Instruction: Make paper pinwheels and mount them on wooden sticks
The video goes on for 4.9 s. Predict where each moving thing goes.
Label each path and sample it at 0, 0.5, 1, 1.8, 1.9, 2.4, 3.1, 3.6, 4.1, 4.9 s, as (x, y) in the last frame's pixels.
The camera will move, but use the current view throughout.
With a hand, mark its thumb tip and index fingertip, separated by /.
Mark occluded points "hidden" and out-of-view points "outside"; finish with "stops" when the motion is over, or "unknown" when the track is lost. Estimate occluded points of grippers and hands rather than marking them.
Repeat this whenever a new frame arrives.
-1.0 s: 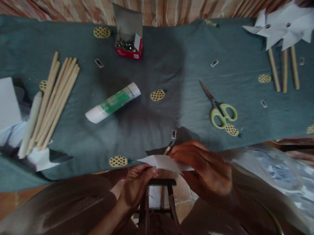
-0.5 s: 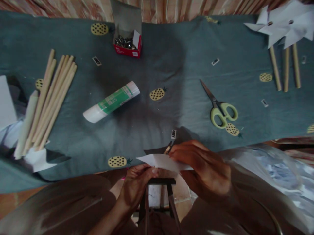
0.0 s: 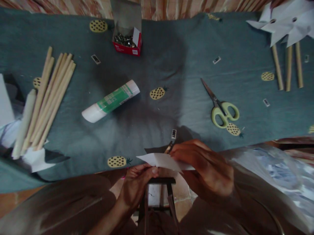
white paper pinwheel on wooden stick: (164, 161) (163, 161) (162, 158) (163, 150) (163, 151) (163, 155) (164, 155) (165, 158) (169, 177) (174, 207)
left hand: (161, 170)/(158, 170) (160, 170)/(158, 171) (161, 169)/(158, 171) (165, 183)/(162, 174) (167, 187)/(163, 175) (172, 202)/(165, 183) (170, 203)/(164, 177) (172, 211)/(164, 181) outside/(163, 198) unknown
right hand: (177, 163)/(171, 160) (179, 164)/(170, 160) (176, 155)/(173, 156) (166, 145)/(166, 136) (166, 143)/(165, 134) (167, 142)/(165, 135) (166, 145)/(168, 136) (166, 150)/(169, 137) (168, 167)/(175, 151) (171, 179)/(184, 160)

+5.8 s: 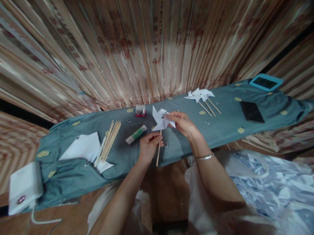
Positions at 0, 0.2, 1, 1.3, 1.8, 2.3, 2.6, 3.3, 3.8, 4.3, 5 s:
white paper pinwheel on wooden stick: (161, 124) (163, 124) (180, 119) (180, 118) (175, 118) (170, 118) (171, 119) (178, 125) (179, 123) (177, 121) (173, 117)
left hand: (165, 136)/(162, 136) (165, 136)/(162, 136) (183, 130)/(179, 130) (182, 131)/(178, 130) (177, 131)/(174, 129) (173, 130)/(168, 128) (173, 130)/(169, 130) (181, 136)/(176, 136) (181, 137)/(177, 138) (178, 136)/(173, 136) (175, 132)/(170, 133)
right hand: (164, 116)/(166, 118) (164, 115)/(166, 116) (183, 110)/(185, 111) (184, 113)/(186, 116) (179, 117)/(181, 119) (176, 120)/(174, 124) (188, 112)/(188, 114) (179, 121)/(178, 116) (180, 119)/(180, 116) (185, 114)/(186, 116) (180, 118)/(182, 121)

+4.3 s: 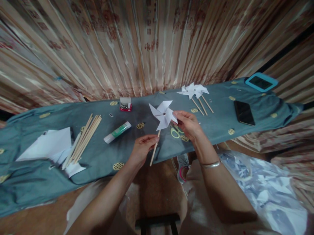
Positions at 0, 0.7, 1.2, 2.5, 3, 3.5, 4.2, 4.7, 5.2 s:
white paper pinwheel on wooden stick: (163, 120) (158, 116) (158, 115) (165, 121) (163, 119) (161, 117) (160, 116) (157, 115) (168, 123)
left hand: (162, 139)/(158, 138) (159, 135)/(155, 133) (159, 134)/(154, 133) (163, 139)/(159, 138) (162, 138)/(158, 137) (161, 137)/(157, 136) (159, 136)/(156, 135) (157, 134)/(153, 133) (164, 142)/(161, 140)
right hand: (172, 113)/(174, 115) (166, 118)/(168, 121) (161, 121)/(164, 124) (175, 113)/(176, 117) (173, 114)/(175, 117) (170, 117)/(172, 119) (164, 119)/(168, 123) (173, 113)/(172, 121) (176, 110)/(177, 115)

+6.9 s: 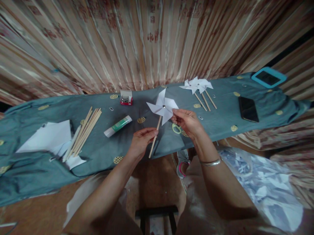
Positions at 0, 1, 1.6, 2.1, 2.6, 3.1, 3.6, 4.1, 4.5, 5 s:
white paper pinwheel on wooden stick: (162, 112) (161, 109) (159, 105) (153, 103) (151, 100) (141, 91) (119, 88) (119, 85) (123, 84) (132, 86)
left hand: (161, 132)/(157, 131) (161, 132)/(157, 132) (159, 132)/(156, 133) (158, 130)/(155, 131) (156, 129)/(155, 131) (152, 125)/(150, 126) (141, 124)/(141, 125) (139, 124)/(139, 125) (142, 123)/(141, 124) (148, 123)/(146, 123)
right hand: (171, 109)/(174, 116) (179, 103)/(180, 106) (174, 104)/(175, 111) (170, 107)/(172, 113) (166, 109)/(168, 116) (183, 103)/(181, 112) (197, 101)/(197, 103) (198, 99)/(198, 101) (201, 99)/(202, 102) (172, 118)/(170, 120)

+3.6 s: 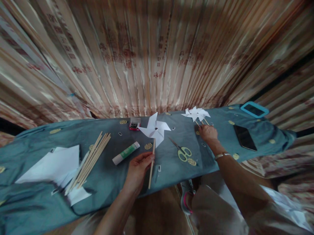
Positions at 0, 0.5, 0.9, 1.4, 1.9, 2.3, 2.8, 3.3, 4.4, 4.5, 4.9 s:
white paper pinwheel on wooden stick: (156, 134) (154, 134) (155, 133) (160, 132) (159, 130) (173, 123) (194, 114) (194, 116) (193, 119) stops
left hand: (157, 155)/(154, 154) (156, 154)/(152, 153) (157, 153)/(153, 153) (163, 153)/(159, 152) (166, 153)/(163, 151) (168, 155)/(164, 150) (172, 159)/(168, 155) (170, 159)/(168, 156) (156, 162)/(156, 162) (154, 163)/(153, 166) outside/(144, 234)
right hand: (200, 128)/(200, 130) (200, 126)/(201, 128) (204, 127)/(204, 128) (180, 146)/(178, 147) (159, 170)/(158, 171) (175, 157)/(175, 160) (199, 133)/(201, 135) (199, 132)/(202, 133) (158, 153)/(155, 155) (155, 158)/(151, 160) (152, 164)/(151, 167)

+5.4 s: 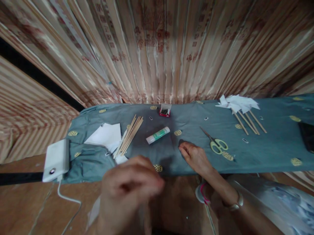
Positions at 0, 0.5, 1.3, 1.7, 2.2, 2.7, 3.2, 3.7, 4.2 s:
small white paper square: hidden hidden (110, 133) (110, 134) (118, 135) (192, 159) (194, 153) (192, 153) (192, 152)
right hand: (181, 148)/(179, 150) (180, 147)/(179, 149) (179, 147)/(180, 149) (179, 147)/(180, 149) (181, 148)/(179, 149) (214, 149)/(207, 146) (198, 161)/(195, 163) (196, 154)/(193, 155) (197, 150)/(195, 153)

